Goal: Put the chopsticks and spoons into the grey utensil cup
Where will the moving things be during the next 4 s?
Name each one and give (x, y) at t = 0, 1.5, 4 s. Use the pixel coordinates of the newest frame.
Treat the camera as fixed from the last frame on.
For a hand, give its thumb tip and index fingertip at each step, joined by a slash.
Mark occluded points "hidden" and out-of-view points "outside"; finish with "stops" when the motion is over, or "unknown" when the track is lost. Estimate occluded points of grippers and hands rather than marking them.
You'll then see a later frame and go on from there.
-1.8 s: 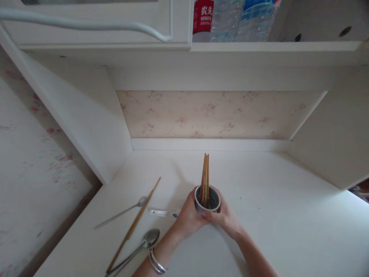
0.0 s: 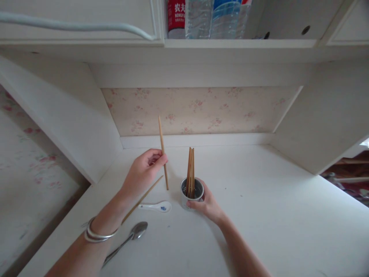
grey perforated utensil cup: (192, 193) (191, 192) (181, 198)
wooden chopstick: (144, 198) (144, 198) (154, 162)
left hand: (167, 157)/(165, 156) (196, 199)/(186, 176) (192, 207)/(190, 186)
right hand: (187, 204)/(191, 180) (187, 204)/(191, 179) (160, 161)/(162, 152)

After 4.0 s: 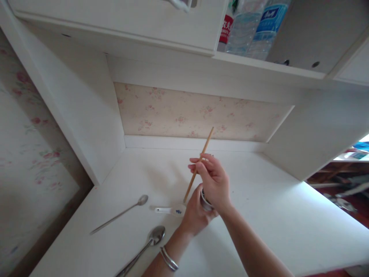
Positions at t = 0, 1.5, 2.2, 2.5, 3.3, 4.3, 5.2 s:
grey perforated utensil cup: (206, 201) (217, 199) (215, 201) (215, 202) (217, 200) (214, 199) (213, 203)
wooden chopstick: (198, 165) (210, 177) (210, 178) (210, 178) (211, 178) (211, 177) (208, 177)
long thin metal spoon: (122, 213) (122, 213) (130, 208) (129, 207) (209, 174) (206, 180) (204, 184)
left hand: (220, 210)/(212, 189) (227, 211)/(219, 188) (135, 209)/(135, 210) (127, 210)/(127, 215) (214, 168)/(209, 172) (223, 210)/(206, 183) (221, 217)/(209, 191)
right hand: (199, 164)/(199, 155) (221, 210)/(212, 182) (219, 208)/(213, 183) (219, 209)/(213, 183) (220, 209)/(213, 183) (222, 208)/(210, 187) (162, 240)/(157, 234)

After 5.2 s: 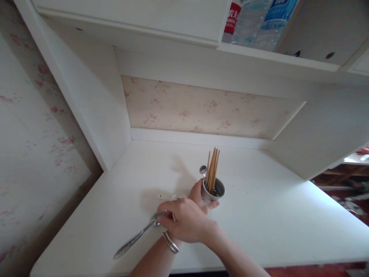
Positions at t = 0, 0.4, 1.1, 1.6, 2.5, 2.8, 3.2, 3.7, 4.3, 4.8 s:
grey perforated utensil cup: (212, 192) (212, 190) hidden hidden (214, 192) (216, 191) (217, 191) (218, 191) (219, 191) (223, 191)
bunch of wooden chopsticks: (213, 170) (214, 168) hidden hidden (220, 169) (220, 169) (223, 167) (227, 168) (230, 169) (232, 162)
long thin metal spoon: (204, 175) (205, 173) hidden hidden (210, 172) (211, 172) (212, 171) (216, 172) (218, 172) (217, 168)
large metal spoon: (140, 234) (137, 235) (156, 221) (221, 178) (221, 179) (219, 180) (221, 180) (223, 180) (225, 180) (230, 177)
white ceramic soup spoon: (172, 197) (172, 197) (172, 197) (172, 197) (172, 197) (172, 197) (172, 197) (178, 197) (201, 169) (217, 179)
right hand: (163, 218)/(159, 213) (151, 229)/(153, 226) (163, 212)/(158, 210) (226, 181)/(222, 168) (225, 188)/(217, 183) (228, 195)/(225, 188) (211, 198)/(213, 182) stops

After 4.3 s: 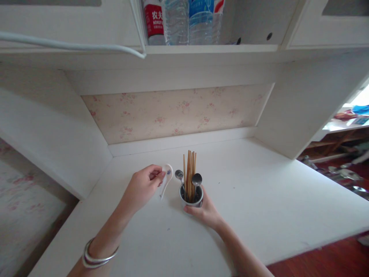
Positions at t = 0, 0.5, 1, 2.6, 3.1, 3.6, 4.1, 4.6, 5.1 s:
grey perforated utensil cup: (191, 198) (195, 198) (193, 198) (215, 164) stops
bunch of wooden chopsticks: (191, 174) (191, 166) (192, 169) (225, 144) stops
long thin metal spoon: (181, 180) (180, 176) (182, 176) (216, 147) stops
large metal spoon: (196, 184) (199, 181) (197, 183) (226, 153) stops
white ceramic soup spoon: (167, 178) (190, 185) (187, 193) (214, 155) stops
left hand: (166, 172)/(166, 173) (186, 181)/(186, 184) (174, 191)/(170, 196) (166, 198)/(163, 200) (164, 204)/(165, 202) (164, 203)/(168, 202) (164, 199)/(169, 203) stops

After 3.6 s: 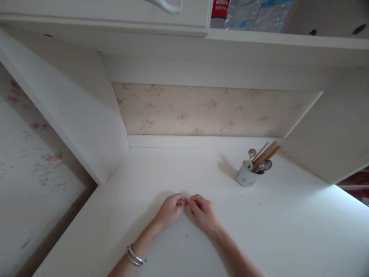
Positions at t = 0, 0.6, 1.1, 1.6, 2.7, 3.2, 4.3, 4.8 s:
grey perforated utensil cup: (248, 175) (248, 175) (248, 175) (248, 175) (249, 174) (236, 176) (182, 236) (186, 232)
bunch of wooden chopsticks: (265, 155) (265, 155) (265, 155) (265, 155) (265, 155) (248, 151) (160, 198) (163, 196)
long thin metal spoon: (251, 156) (251, 156) (251, 156) (251, 156) (252, 156) (234, 155) (171, 196) (170, 193)
large metal spoon: (264, 166) (264, 166) (264, 166) (264, 166) (265, 166) (249, 164) (155, 206) (157, 205)
white ceramic soup spoon: (247, 165) (247, 165) (247, 165) (247, 165) (248, 165) (238, 166) (175, 209) (177, 204)
left hand: (184, 206)/(188, 206) (184, 203)/(190, 207) (184, 204)/(191, 208) (186, 203)/(190, 208) (185, 205)/(189, 207) (186, 200)/(187, 199) (153, 178)/(160, 171) (157, 179)/(163, 178)
right hand: (189, 199)/(190, 206) (187, 201)/(186, 210) (187, 203)/(187, 212) (189, 200)/(191, 214) (240, 173)/(266, 176) (229, 175)/(238, 171) (186, 237)/(179, 224) (191, 225)/(181, 223)

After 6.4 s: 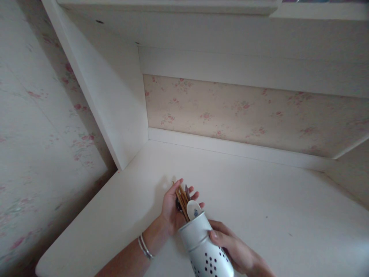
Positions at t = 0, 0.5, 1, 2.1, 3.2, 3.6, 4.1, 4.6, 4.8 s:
grey perforated utensil cup: (205, 247) (205, 248) (210, 241) (213, 243) (209, 239) (216, 226) (205, 241) (202, 243) (203, 246)
bunch of wooden chopsticks: (182, 202) (189, 207) (184, 196) (181, 199) (182, 195) (182, 191) (178, 198) (174, 201) (171, 203)
large metal spoon: (179, 205) (183, 196) (187, 191) hidden hidden hidden hidden hidden hidden
white ceramic soup spoon: (194, 210) (182, 215) (181, 210) (177, 206) (178, 206) (179, 202) (175, 204) (176, 206) (173, 203)
left hand: (182, 182)/(188, 187) (181, 182)/(184, 181) (177, 181)/(182, 183) (172, 178)/(176, 181) (176, 180)/(175, 178) (171, 179)/(176, 178) (175, 180)/(175, 185) (172, 180)/(172, 185) (168, 178)/(167, 182)
right hand: (210, 234)/(194, 234) (209, 232)/(194, 236) (213, 213)/(199, 227) (215, 215)/(200, 231) (213, 213)/(200, 228) (219, 203)/(199, 217) (210, 214)/(193, 227) (207, 219)/(189, 235) (209, 222)/(192, 242)

